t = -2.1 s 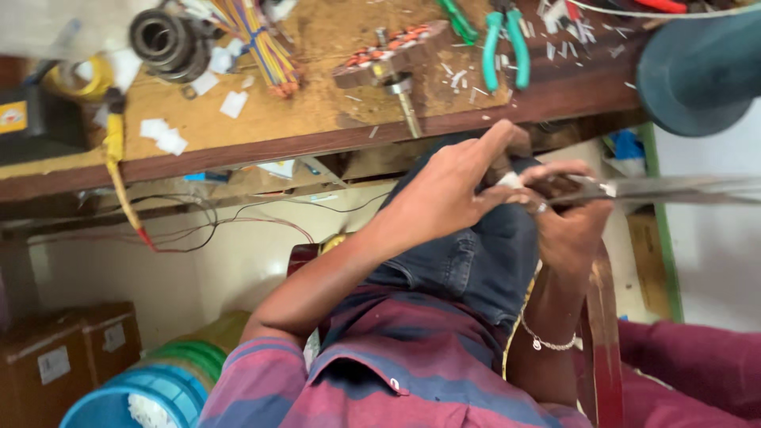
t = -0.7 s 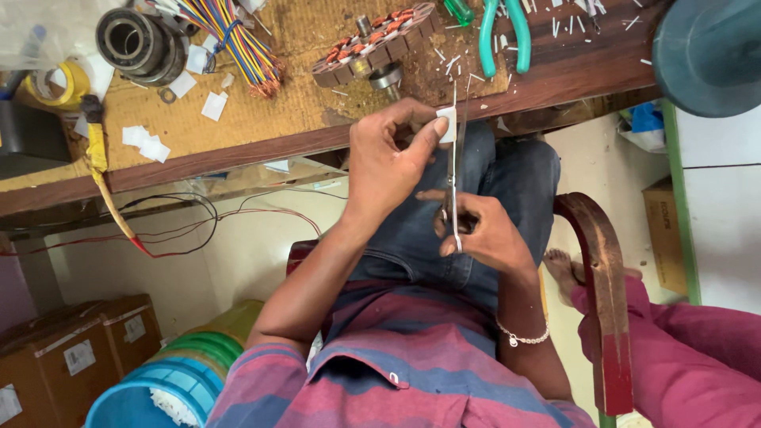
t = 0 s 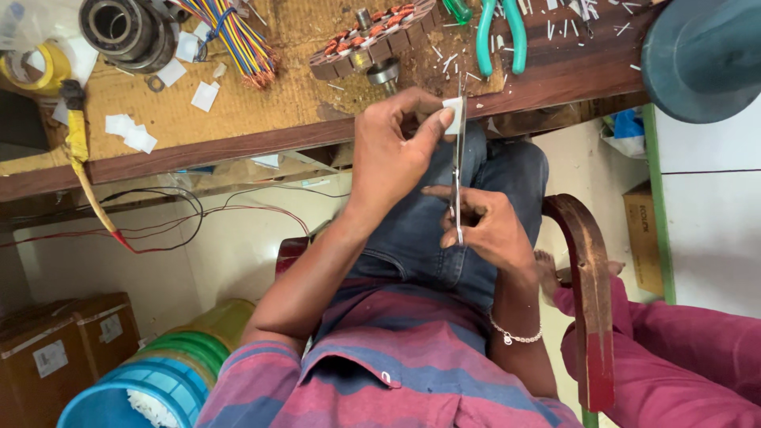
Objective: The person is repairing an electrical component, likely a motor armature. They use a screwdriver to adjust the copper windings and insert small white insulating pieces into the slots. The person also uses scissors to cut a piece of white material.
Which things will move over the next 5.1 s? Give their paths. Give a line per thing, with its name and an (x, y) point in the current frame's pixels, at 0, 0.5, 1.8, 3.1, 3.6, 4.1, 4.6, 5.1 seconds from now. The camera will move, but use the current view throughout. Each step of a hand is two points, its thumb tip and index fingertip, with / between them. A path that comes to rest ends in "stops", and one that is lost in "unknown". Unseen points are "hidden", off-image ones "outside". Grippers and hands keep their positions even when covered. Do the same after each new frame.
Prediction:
metal scissors: (458, 170) (465, 168) outside (518, 60) stops
small white insulating piece: (452, 115) (461, 125) (439, 177) (466, 169) (469, 177) (464, 179) (459, 184) (470, 191)
left hand: (445, 113)/(444, 115) (454, 122)/(453, 125) (433, 171)/(433, 178) (456, 180)/(451, 152) (459, 179)/(460, 158) (456, 185)/(456, 160) (450, 187)/(451, 168) (456, 188)/(464, 167)
right hand: (436, 247)/(429, 194) (441, 239)/(436, 190) (543, 33)/(577, 6) (470, 171)/(473, 160) (468, 180)/(474, 167) (470, 179)/(472, 169) (468, 182)/(469, 168) (473, 181)/(474, 180)

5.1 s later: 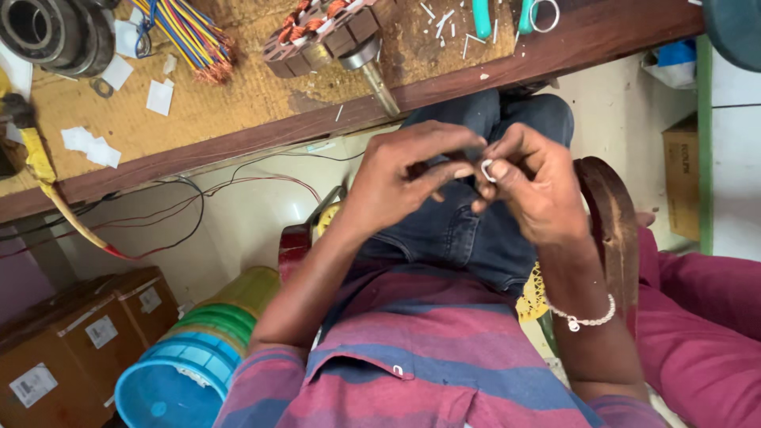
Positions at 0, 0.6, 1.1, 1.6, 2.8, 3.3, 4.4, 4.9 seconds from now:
metal scissors: (541, 12) (541, 12) (541, 12) (541, 12) outside (489, 164) (493, 169) outside
small white insulating piece: (487, 170) (472, 151) (481, 152) (470, 167) (490, 170) (488, 110) (482, 120) (476, 164)
left hand: (468, 172)/(478, 146) (462, 149)/(459, 139) (472, 157)/(467, 147) (467, 176)/(466, 163) (474, 166)/(482, 160) (477, 112)/(474, 108) (476, 121)/(472, 123) (469, 156)/(472, 147)
right hand: (491, 159)/(493, 157) (479, 151)/(468, 152) (485, 149)/(481, 159) (480, 169)/(483, 172) outside (485, 243)/(468, 182) (491, 245)/(477, 198) (592, 39)/(638, 1)

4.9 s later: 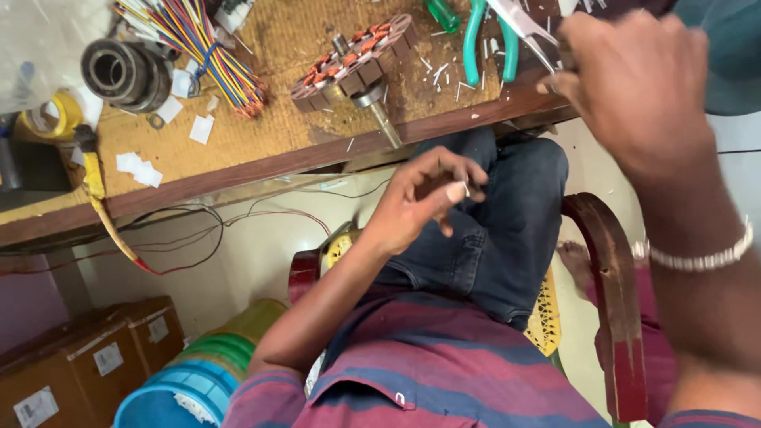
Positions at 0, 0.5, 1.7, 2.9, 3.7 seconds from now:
metal scissors: (521, 23) (543, 9) stops
small white insulating piece: (465, 189) (460, 204) (470, 205) (490, 193) (369, 52)
copper-wound motor armature: (353, 64) (353, 64) (353, 64) (353, 64) (340, 73)
left hand: (459, 182)/(461, 175) (448, 202)/(473, 194) (467, 214)/(469, 201) (361, 134)/(338, 81) (353, 85)/(327, 20)
right hand: (557, 86)/(589, 57) (465, 214)/(454, 193) (474, 208)/(479, 193) (493, 191)/(503, 186) (386, 55)/(385, 39)

